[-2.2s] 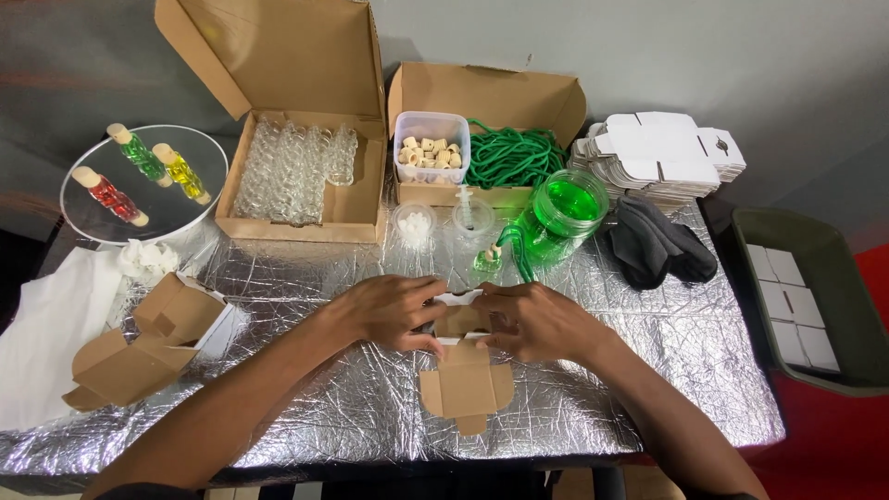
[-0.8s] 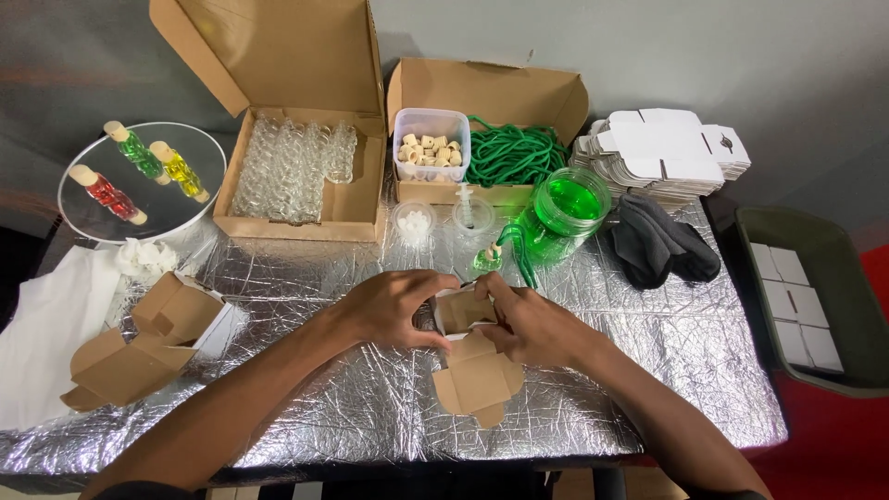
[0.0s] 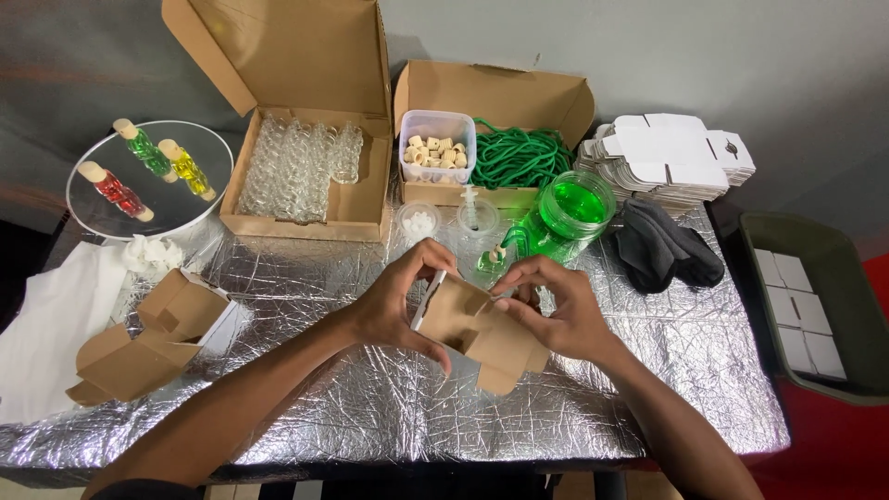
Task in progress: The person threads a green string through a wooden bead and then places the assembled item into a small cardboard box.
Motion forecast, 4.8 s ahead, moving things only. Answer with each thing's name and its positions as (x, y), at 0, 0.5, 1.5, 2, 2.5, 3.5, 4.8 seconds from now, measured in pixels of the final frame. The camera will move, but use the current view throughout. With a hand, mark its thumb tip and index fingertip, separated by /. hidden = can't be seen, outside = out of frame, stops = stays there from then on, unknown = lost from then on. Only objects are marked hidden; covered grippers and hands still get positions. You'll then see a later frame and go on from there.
small white and brown cardboard box: (472, 325) (443, 241) (472, 259) (470, 265) (472, 264) (456, 275) (473, 264)
left hand: (443, 366)/(446, 276) (449, 314)/(375, 236) (453, 300)/(427, 290) (445, 282)/(422, 257) (451, 283)/(423, 254) (442, 263)/(446, 257) (456, 307)/(449, 240)
right hand: (496, 305)/(504, 284) (484, 340)/(480, 324) (506, 273)/(490, 253) (495, 291)/(476, 282) (492, 286)/(505, 278) (474, 327)/(471, 255) (487, 301)/(497, 223)

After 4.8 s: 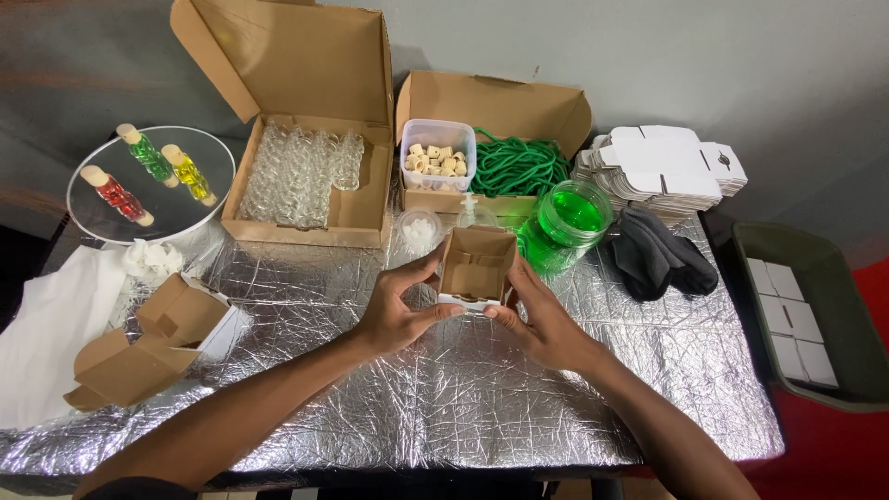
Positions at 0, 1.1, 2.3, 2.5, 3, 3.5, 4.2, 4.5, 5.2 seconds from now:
small white and brown cardboard box: (475, 271) (471, 283) (469, 345) (469, 322) (460, 294) (469, 300) (469, 299) (471, 299) (469, 310)
small glass bottle with wooden cap and green string: hidden hidden hidden hidden (505, 271) (511, 262) (530, 255) (506, 283) (473, 297)
left hand: (458, 313)/(451, 247) (457, 314)/(446, 260) (477, 360)/(500, 320) (468, 351)/(488, 307) (457, 324)/(477, 269) (431, 313)/(481, 305) (417, 302)/(473, 287) (424, 293)/(473, 278) (466, 322)/(468, 278)
right hand: (489, 307)/(499, 231) (493, 309)/(492, 272) (510, 284)/(519, 325) (516, 274)/(519, 310) (522, 290)/(514, 223) (511, 275)/(512, 252) (537, 251)/(543, 238) (512, 280)/(517, 266) (483, 296)/(490, 288)

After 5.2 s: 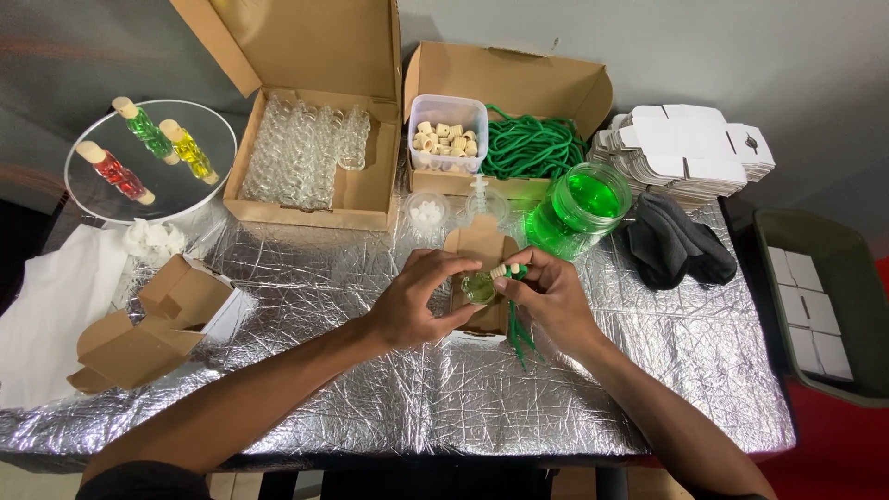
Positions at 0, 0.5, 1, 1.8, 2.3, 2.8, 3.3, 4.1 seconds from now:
small glass bottle with wooden cap and green string: (483, 285) (483, 285) (475, 279) (477, 287) (483, 298) (480, 311) stops
left hand: (475, 310)/(478, 265) (476, 309)/(478, 260) (469, 293)/(480, 260) (467, 297)/(485, 272) (473, 316)/(489, 282) (475, 328)/(479, 299) (480, 337)/(484, 310) (470, 352)/(457, 317)
right hand: (493, 284)/(501, 276) (494, 282)/(498, 274) (508, 281)/(503, 268) (506, 282)/(497, 277) (505, 288)/(492, 277) (508, 300)/(494, 286) (502, 309)/(487, 296) (519, 306)/(512, 296)

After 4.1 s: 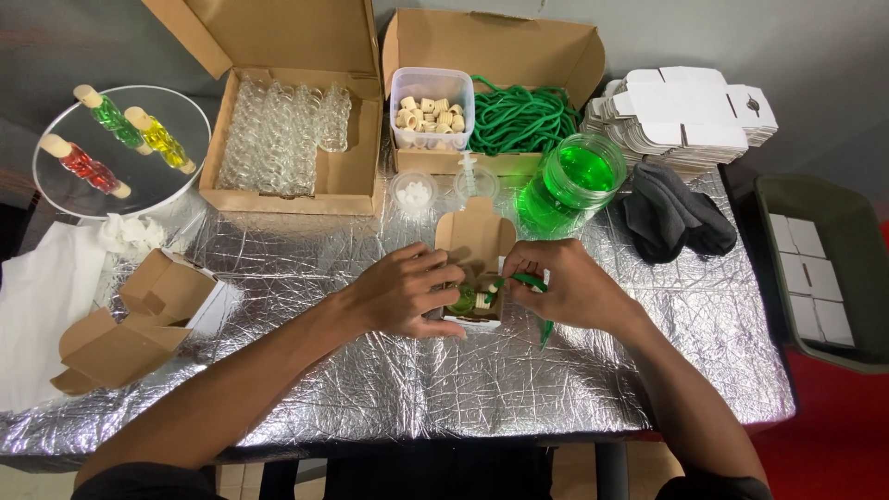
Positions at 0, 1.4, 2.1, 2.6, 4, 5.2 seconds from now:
small white and brown cardboard box: (474, 275) (477, 256) (471, 250) (469, 250) (475, 247) (484, 248)
small glass bottle with wooden cap and green string: (471, 299) (473, 294) (472, 284) (471, 287) (473, 267) (477, 270)
left hand: (463, 337)/(449, 301) (464, 327)/(457, 299) (465, 318)/(453, 286) (467, 314)/(456, 292) (465, 302)/(459, 286) (460, 303)/(462, 288)
right hand: (511, 289)/(503, 279) (480, 275)/(461, 279) (485, 290)/(471, 279) (489, 282)/(458, 283) (481, 295)/(461, 287) (486, 313)/(479, 298)

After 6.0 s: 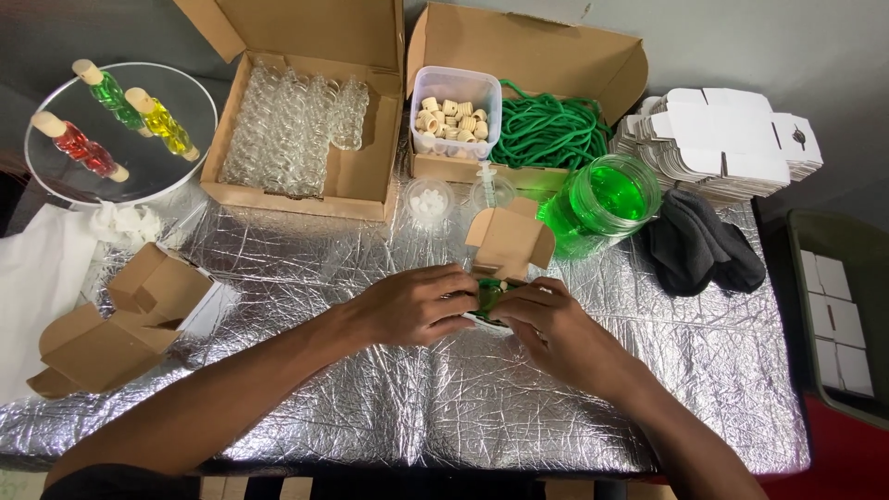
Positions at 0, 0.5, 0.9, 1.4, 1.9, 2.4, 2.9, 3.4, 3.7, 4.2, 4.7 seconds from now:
right hand: (506, 318)/(486, 317) (514, 323)/(491, 319) (524, 324)/(490, 313) (558, 293)/(522, 300) (537, 304)/(528, 295) (557, 299)/(527, 307) (546, 303)/(527, 304) (516, 317)/(497, 309) (510, 311)/(500, 283) (514, 313)/(506, 308) (512, 313)/(508, 311)

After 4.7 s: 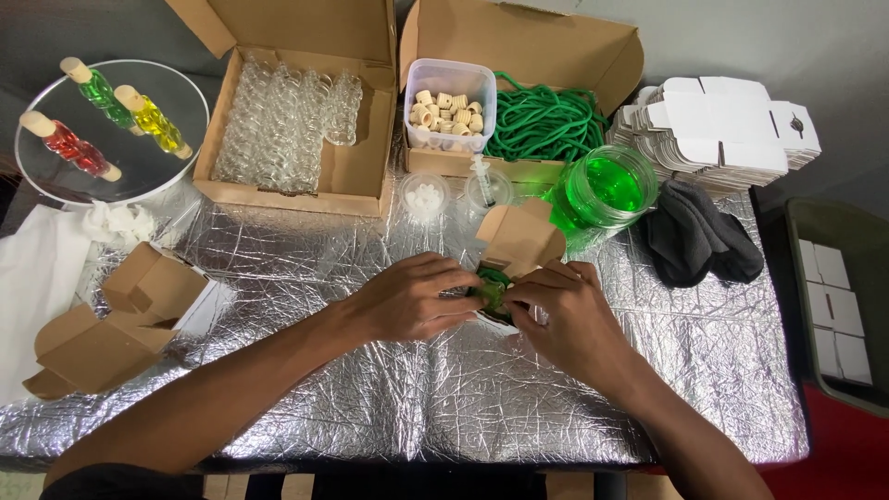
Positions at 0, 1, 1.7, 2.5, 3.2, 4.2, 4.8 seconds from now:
small white and brown cardboard box: (508, 269) (483, 268) (487, 256) (489, 257) (489, 267) stops
small glass bottle with wooden cap and green string: (492, 294) (482, 290) (483, 279) (483, 283) (481, 289) (482, 274) (485, 272)
left hand: (471, 319)/(475, 308) (480, 329)/(493, 263) (471, 312)/(444, 241) (467, 318)/(436, 230) (461, 331)/(449, 255) (467, 313)/(443, 251) (467, 305)/(452, 254)
right hand: (509, 307)/(505, 305) (509, 284)/(498, 275) (521, 273)/(506, 254) (520, 281)/(537, 245) (517, 285)/(515, 258) (530, 277)/(518, 239) (540, 295)/(519, 234)

